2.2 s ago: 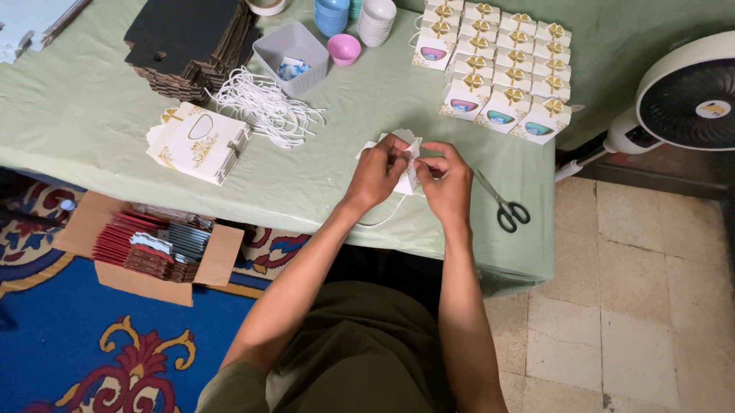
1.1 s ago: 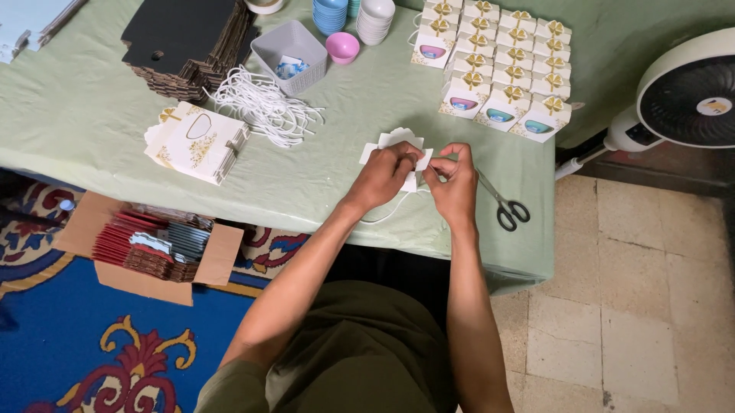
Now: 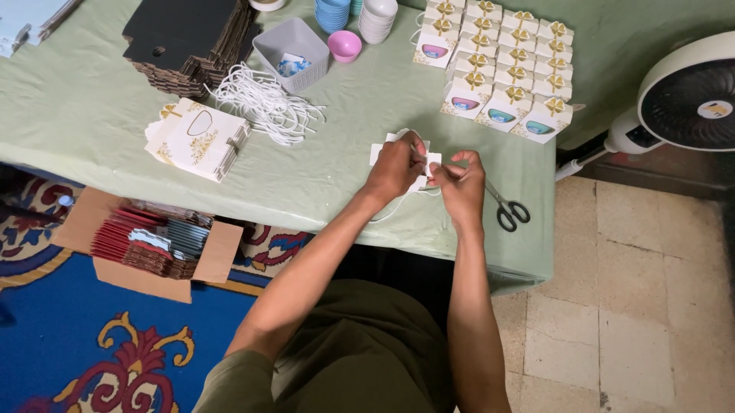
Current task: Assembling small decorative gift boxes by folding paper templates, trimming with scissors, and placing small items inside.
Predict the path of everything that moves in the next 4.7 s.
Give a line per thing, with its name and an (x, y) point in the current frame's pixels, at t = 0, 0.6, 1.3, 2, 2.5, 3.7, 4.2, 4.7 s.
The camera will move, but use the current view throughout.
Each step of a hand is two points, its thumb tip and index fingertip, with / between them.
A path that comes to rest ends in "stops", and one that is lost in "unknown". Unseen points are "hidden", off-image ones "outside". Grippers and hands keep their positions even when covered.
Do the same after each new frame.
white cord: (413, 193) (415, 194) (421, 193) (435, 206) (432, 207) (429, 200) (429, 193) (429, 193)
left hand: (419, 168)/(421, 157) (418, 166)/(416, 157) (414, 162)/(414, 154) (394, 142)/(390, 135) (406, 142)/(401, 135) (409, 137)/(403, 125) (414, 146)/(419, 141) (416, 150)/(418, 143)
right hand: (434, 165)/(452, 159) (435, 165)/(453, 161) (436, 165)/(453, 163) (433, 165)/(434, 155) (416, 155)/(421, 147) (412, 163)/(415, 153) (422, 146)/(417, 132) (420, 137)/(425, 124)

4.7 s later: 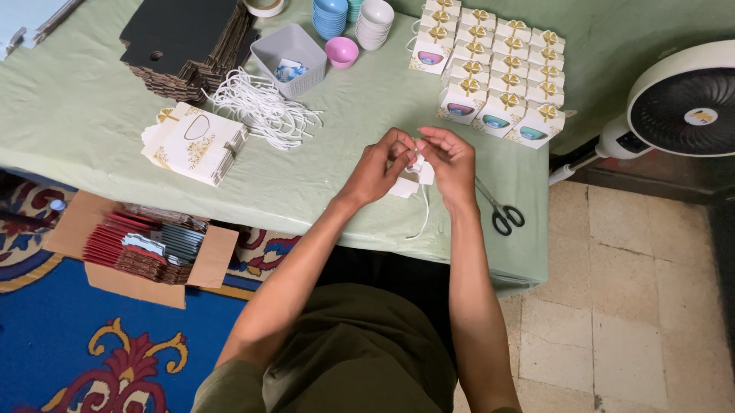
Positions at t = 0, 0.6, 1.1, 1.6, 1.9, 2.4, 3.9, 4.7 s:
left hand: (412, 155)/(414, 149) (403, 165)/(408, 161) (409, 164)/(407, 164) (400, 160)/(403, 161) (404, 158)/(406, 157) (408, 156)/(410, 154) stops
right hand: (416, 143)/(421, 130) (416, 143)/(421, 141) (416, 153)/(421, 149) (417, 156)/(427, 154) (413, 162)/(422, 157) (415, 166)/(421, 156) (413, 158)/(432, 146) (413, 167)/(416, 158)

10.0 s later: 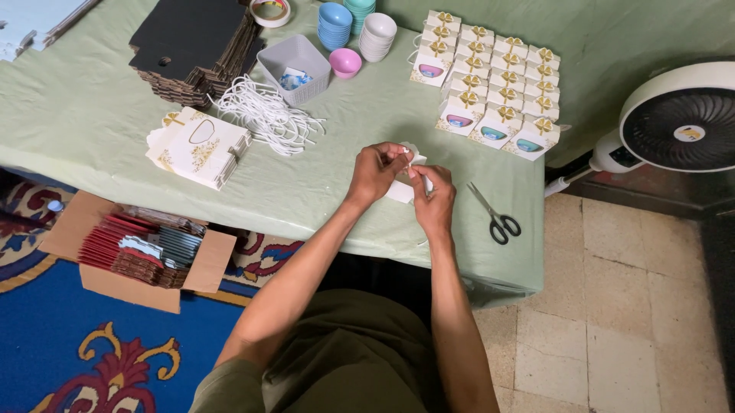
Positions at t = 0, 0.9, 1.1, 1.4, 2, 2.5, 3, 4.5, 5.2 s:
white cord: (425, 240) (424, 237) (416, 201) (429, 202) (433, 188) (450, 190) (457, 210) (427, 201) (426, 200)
left hand: (409, 159)/(410, 156) (408, 157)/(406, 152) (408, 158)/(407, 152) (406, 161)/(406, 157) (407, 168)/(410, 161) (413, 178)/(416, 168) (410, 188)/(412, 170) (405, 212)/(407, 201) (369, 169)/(378, 169)
right hand: (412, 171)/(410, 170) (412, 173)/(411, 171) (416, 174)/(421, 162) (431, 189)/(434, 175) (436, 194)/(438, 188) (457, 198)/(459, 193) (488, 230)/(493, 226) (404, 220)/(408, 210) (397, 214)/(399, 208)

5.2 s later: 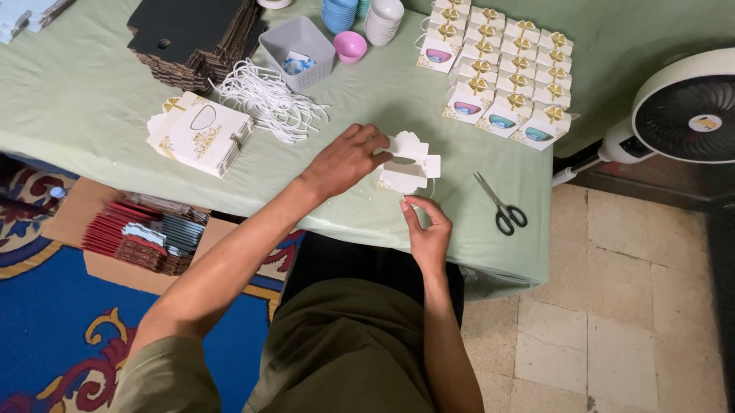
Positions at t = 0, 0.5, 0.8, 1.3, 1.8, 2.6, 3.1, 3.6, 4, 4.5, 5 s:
white cord: (432, 190) (414, 192) (416, 193) (427, 194) (422, 186) (417, 180) (416, 180) (418, 180) (420, 182) (424, 190) (423, 177)
left hand: (375, 157)/(384, 158) (398, 173)/(387, 176) (418, 184)/(397, 184) (424, 176)/(415, 186) (418, 161)/(416, 169) (417, 161)/(417, 167) (418, 160)/(417, 167) (422, 160)/(420, 170) (415, 172)/(424, 174) (420, 178)/(427, 179) (421, 172)/(427, 175)
right hand: (402, 205)/(404, 198) (412, 196)/(414, 189) (422, 191)/(424, 185) (433, 189)/(435, 184) (423, 188)/(423, 183) (422, 181)/(421, 176) (418, 179)/(419, 176) (421, 181)/(422, 176) (420, 180)/(422, 177) (434, 169)/(424, 180) (431, 182)/(436, 181)

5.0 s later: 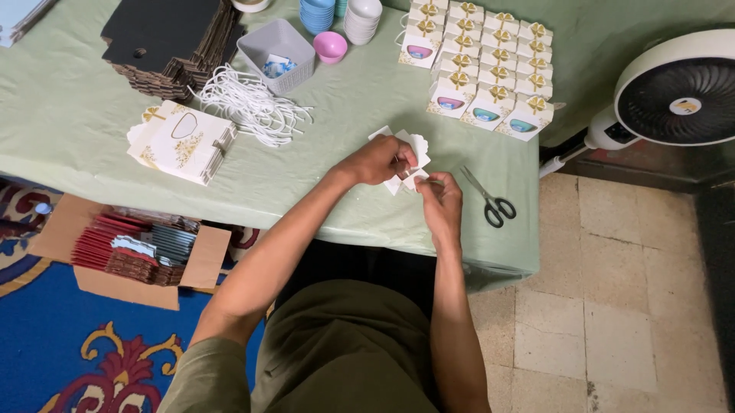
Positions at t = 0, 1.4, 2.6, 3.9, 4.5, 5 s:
white cord: (410, 173) (407, 152) (410, 155) stops
left hand: (407, 169)/(413, 171) (400, 141)/(406, 137) (411, 156)/(405, 147) (410, 158)/(409, 156) (406, 162)/(403, 157) (404, 157)/(405, 152)
right hand: (417, 178)/(422, 177) (406, 166)/(409, 163) (418, 153)/(409, 142) (418, 156)/(417, 147) stops

